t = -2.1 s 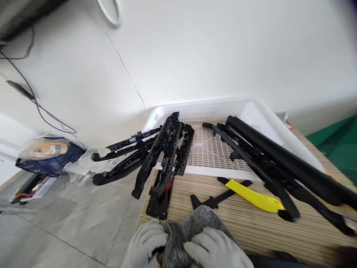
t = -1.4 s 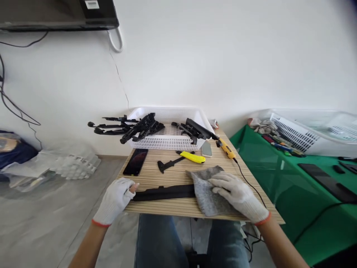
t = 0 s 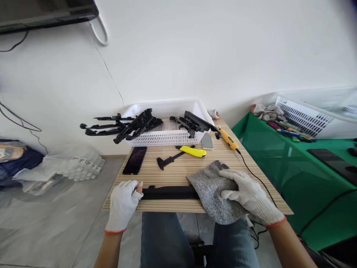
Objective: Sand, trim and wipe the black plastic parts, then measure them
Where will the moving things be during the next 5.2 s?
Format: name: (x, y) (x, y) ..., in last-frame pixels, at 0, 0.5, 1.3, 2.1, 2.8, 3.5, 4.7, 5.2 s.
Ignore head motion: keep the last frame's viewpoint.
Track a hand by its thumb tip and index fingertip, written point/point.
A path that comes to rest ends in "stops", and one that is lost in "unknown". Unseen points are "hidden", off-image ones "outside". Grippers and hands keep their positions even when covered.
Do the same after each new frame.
gray wiping cloth: (216, 191) (214, 186) (222, 196) (225, 198) (216, 195) (216, 193) (215, 190) (211, 191)
left hand: (141, 183)/(136, 195) (141, 183)/(136, 195) (141, 182)/(136, 194) (141, 183)/(136, 196) (141, 182)/(137, 195) (142, 182)/(138, 194) (144, 181)/(141, 193) (147, 181)/(144, 193)
right hand: (220, 188)/(220, 173) (222, 181)/(218, 175) (230, 195)/(219, 178) (231, 195)/(222, 183) (222, 194)/(215, 179) (226, 187)/(218, 174) (224, 186)/(216, 178) (219, 187)/(211, 180)

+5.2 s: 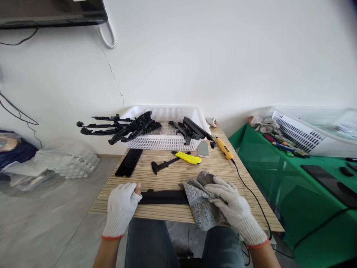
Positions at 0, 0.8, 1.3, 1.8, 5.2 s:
gray wiping cloth: (203, 200) (200, 199) (195, 197) (187, 193) (139, 191)
long black plastic part with hooked end: (178, 197) (179, 195) (179, 195) (179, 192) (179, 188)
left hand: (139, 185)/(134, 197) (142, 185)/(138, 198) (144, 186)/(141, 198) (145, 185)/(143, 195) (127, 195)/(126, 183)
right hand: (212, 197)/(203, 189) (208, 194)/(200, 187) (203, 193)/(197, 187) (195, 190)/(189, 184) (140, 194)/(146, 189)

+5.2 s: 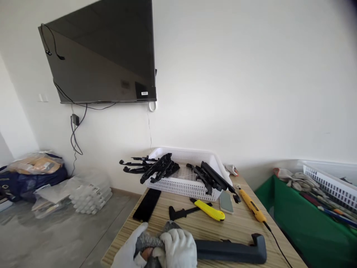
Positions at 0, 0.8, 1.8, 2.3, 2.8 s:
gray wiping cloth: (155, 243) (160, 250) (239, 261) outside outside
long black plastic part with hooked end: (202, 250) (194, 250) (184, 244) (185, 248) (187, 255)
left hand: (144, 245)/(144, 227) (135, 234)/(136, 234) (228, 257)/(225, 231) (180, 248)/(170, 239) (182, 250)/(170, 240)
right hand: (155, 248)/(163, 242) (234, 248)/(232, 240) (246, 240)/(246, 231) (242, 247)/(248, 230) (251, 267)/(245, 242)

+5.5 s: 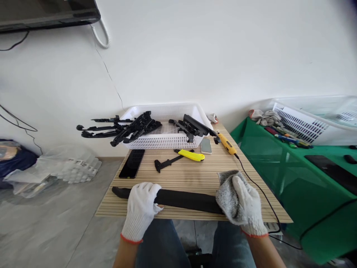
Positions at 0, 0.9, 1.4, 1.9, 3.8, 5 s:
gray wiping cloth: (230, 197) (210, 203) (201, 200) (237, 211) (208, 201) (169, 202)
long black plastic part with hooked end: (178, 199) (176, 197) (169, 195) stops
left hand: (155, 200)/(156, 194) (157, 200)/(158, 194) (157, 200)/(157, 193) (155, 199)/(156, 191) (157, 199)/(156, 192) (156, 192)/(156, 194)
right hand: (231, 179)/(231, 183) (209, 185)/(211, 192) (198, 190)/(196, 180) (231, 186)/(232, 168) (234, 201)/(227, 176) (173, 192)/(169, 188)

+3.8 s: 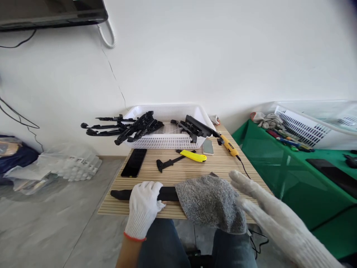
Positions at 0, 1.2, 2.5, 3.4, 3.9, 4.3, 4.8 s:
gray wiping cloth: (211, 202) (172, 202) (165, 201) (151, 208) (202, 196) (213, 191) (159, 205)
long black plastic part with hooked end: (168, 194) (169, 195) (195, 190) (188, 192) (186, 194) (187, 193) (187, 189)
left hand: (159, 199)/(158, 192) (158, 191)/(157, 194) (147, 183)/(148, 195) (140, 190)/(138, 202) (141, 189)/(144, 195) (142, 186)/(144, 196) (142, 185)/(140, 196)
right hand: (237, 202)/(230, 177) (175, 192)/(172, 188) (170, 192)/(169, 188) (152, 201)/(151, 199) (208, 188)/(203, 182) (218, 183)/(214, 179) (162, 200)/(162, 193)

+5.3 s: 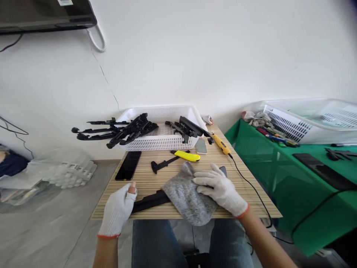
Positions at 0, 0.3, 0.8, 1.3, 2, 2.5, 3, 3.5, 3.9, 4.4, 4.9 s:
gray wiping cloth: (191, 194) (200, 192) (154, 208) (203, 192) (150, 211) (200, 195) (147, 209) (169, 202) (184, 196) (154, 207) (189, 195)
right hand: (197, 186)/(193, 181) (206, 184)/(203, 181) (156, 201)/(153, 195) (211, 186)/(205, 178) (149, 209)/(145, 199) (206, 189)/(201, 183) (150, 202)/(149, 199) (175, 194)/(172, 189) (190, 188)/(187, 184) (158, 200)/(154, 194) (196, 183)/(193, 180)

